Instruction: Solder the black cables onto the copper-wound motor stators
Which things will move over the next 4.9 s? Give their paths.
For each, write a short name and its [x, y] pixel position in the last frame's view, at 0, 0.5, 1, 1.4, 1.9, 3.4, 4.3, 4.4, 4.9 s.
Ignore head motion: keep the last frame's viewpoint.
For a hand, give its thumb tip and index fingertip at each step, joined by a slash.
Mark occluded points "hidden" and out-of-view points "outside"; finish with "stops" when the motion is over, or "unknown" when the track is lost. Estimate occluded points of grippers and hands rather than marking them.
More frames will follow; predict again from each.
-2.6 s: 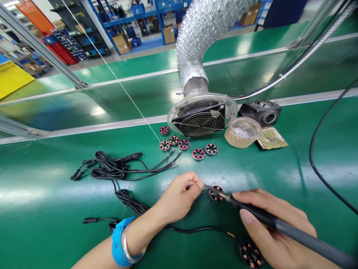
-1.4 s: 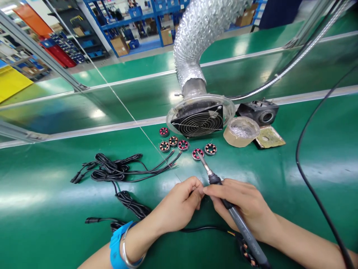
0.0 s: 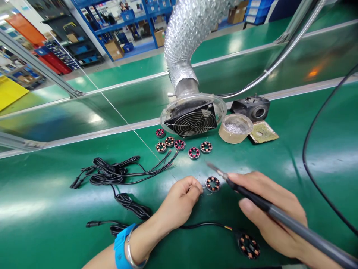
soldering iron: [274, 211] [283, 211] [278, 220] [284, 221] [235, 206] [235, 210] [234, 204] [233, 194] [229, 192]
right hand: [239, 197]/[228, 180] [250, 204]/[240, 194] [250, 213]/[236, 202] [256, 212]/[240, 201] [215, 192]/[205, 187] [213, 193]/[206, 189] [217, 190]/[206, 185] [216, 188]/[207, 180] [213, 185]/[204, 176]

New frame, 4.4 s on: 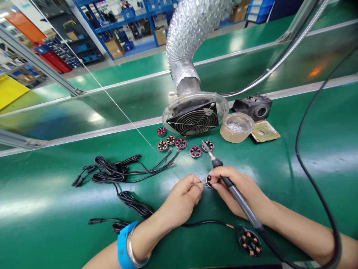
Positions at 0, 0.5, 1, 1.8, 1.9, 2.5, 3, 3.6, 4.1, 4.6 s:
soldering iron: [235, 193] [231, 190] [266, 211] [285, 217] [284, 218] [286, 228] [285, 228] [286, 217] [230, 190] [235, 190]
left hand: [204, 184]/[199, 194] [202, 181]/[199, 192] [204, 181]/[202, 192] [205, 182]/[202, 193] [205, 182]/[202, 192] [205, 182]/[203, 193] [204, 182]/[202, 193] [207, 181]/[201, 193] [205, 182]/[203, 186] [202, 184]/[199, 191]
right hand: [218, 187]/[209, 179] [215, 184]/[207, 174] [236, 192]/[228, 182] [254, 207]/[244, 198] [254, 207]/[242, 198] [256, 216]/[242, 204] [255, 215]/[241, 204] [250, 201]/[242, 186] [214, 181]/[206, 177] [217, 184]/[211, 176]

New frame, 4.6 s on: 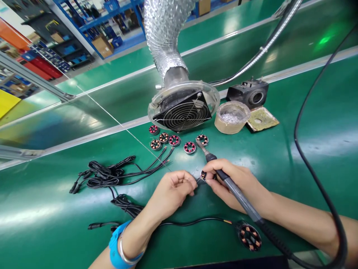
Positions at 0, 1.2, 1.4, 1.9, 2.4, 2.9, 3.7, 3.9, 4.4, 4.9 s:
soldering iron: [230, 185] [224, 190] [229, 184] [226, 183] [227, 186] [228, 188] [228, 190] stops
copper-wound motor stator: [206, 175] [209, 181] [210, 181] [211, 185] [211, 188] stops
bundled black cable: [128, 205] [120, 212] [119, 213] [125, 213] [129, 211] [128, 210] stops
left hand: [197, 181]/[195, 188] [157, 180]/[168, 171] [192, 188]/[190, 180] [197, 182]/[198, 187] [195, 184]/[199, 189] [198, 184]/[198, 187] [201, 188]/[199, 191] [202, 188]/[199, 193] [201, 190]/[199, 194] [199, 191]/[199, 197]
right hand: [212, 179]/[205, 172] [213, 189]/[200, 172] [214, 182]/[205, 170] [212, 180]/[202, 172] [212, 179]/[202, 177] [213, 182]/[204, 180] [213, 184]/[203, 180] [211, 184]/[202, 180] [212, 186]/[201, 183] [212, 187]/[201, 179]

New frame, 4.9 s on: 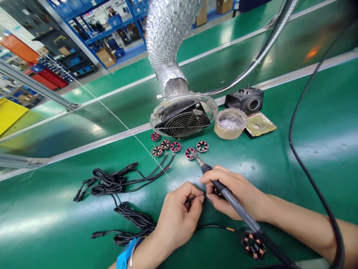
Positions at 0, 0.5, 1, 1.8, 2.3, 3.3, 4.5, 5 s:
soldering iron: [229, 197] [230, 197] [229, 199] [229, 198] [228, 198] [232, 207] [232, 212] [232, 213]
copper-wound motor stator: [211, 197] [211, 198] [211, 198] [213, 199] [212, 200] [211, 199] [210, 203] [209, 204]
right hand: [213, 193]/[202, 185] [213, 192]/[203, 186] [213, 194]/[203, 189] [215, 192]/[203, 188] [214, 193]/[203, 190] [214, 197]/[202, 194] [215, 196]/[204, 198] [215, 199]/[203, 200]

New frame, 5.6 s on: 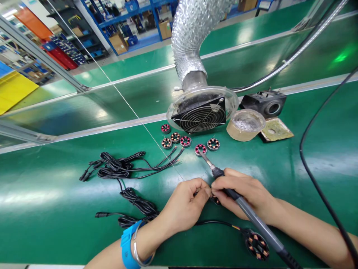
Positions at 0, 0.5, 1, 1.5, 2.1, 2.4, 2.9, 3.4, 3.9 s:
soldering iron: [242, 203] [241, 209] [239, 210] [238, 205] [239, 200] [240, 197] [240, 199] [278, 211] [295, 220]
copper-wound motor stator: [216, 198] [217, 199] [217, 200] [218, 200] [219, 197] [220, 197] [221, 197] [222, 187] [222, 187]
left hand: [210, 189]/[209, 201] [210, 188]/[208, 201] [211, 188]/[207, 202] [209, 188]/[208, 200] [209, 188]/[206, 198] [214, 188]/[212, 199] [207, 190]/[205, 200] [207, 186]/[207, 195] [205, 186]/[206, 194]
right hand: [220, 192]/[213, 189] [221, 196]/[212, 195] [221, 196]/[212, 198] [221, 195]/[211, 194] [219, 191]/[212, 188] [221, 191]/[214, 186] [223, 191]/[216, 187] [244, 194]/[233, 178] [260, 206]/[249, 196]

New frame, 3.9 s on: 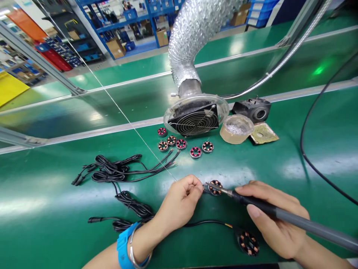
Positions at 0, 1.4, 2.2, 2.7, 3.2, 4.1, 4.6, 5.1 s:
soldering iron: [278, 214] [231, 189] [233, 194] [281, 197] [277, 198] [282, 201] [289, 152] [261, 176]
left hand: [200, 187]/[201, 195] [204, 190]/[208, 191] [205, 185]/[206, 194] [203, 182]/[205, 192] stops
right hand: [250, 203]/[239, 193] [211, 180]/[207, 179] [213, 185]/[208, 182] [250, 191]/[240, 181] [249, 194]/[240, 187] [254, 194]/[242, 189] [274, 154]/[278, 131] unknown

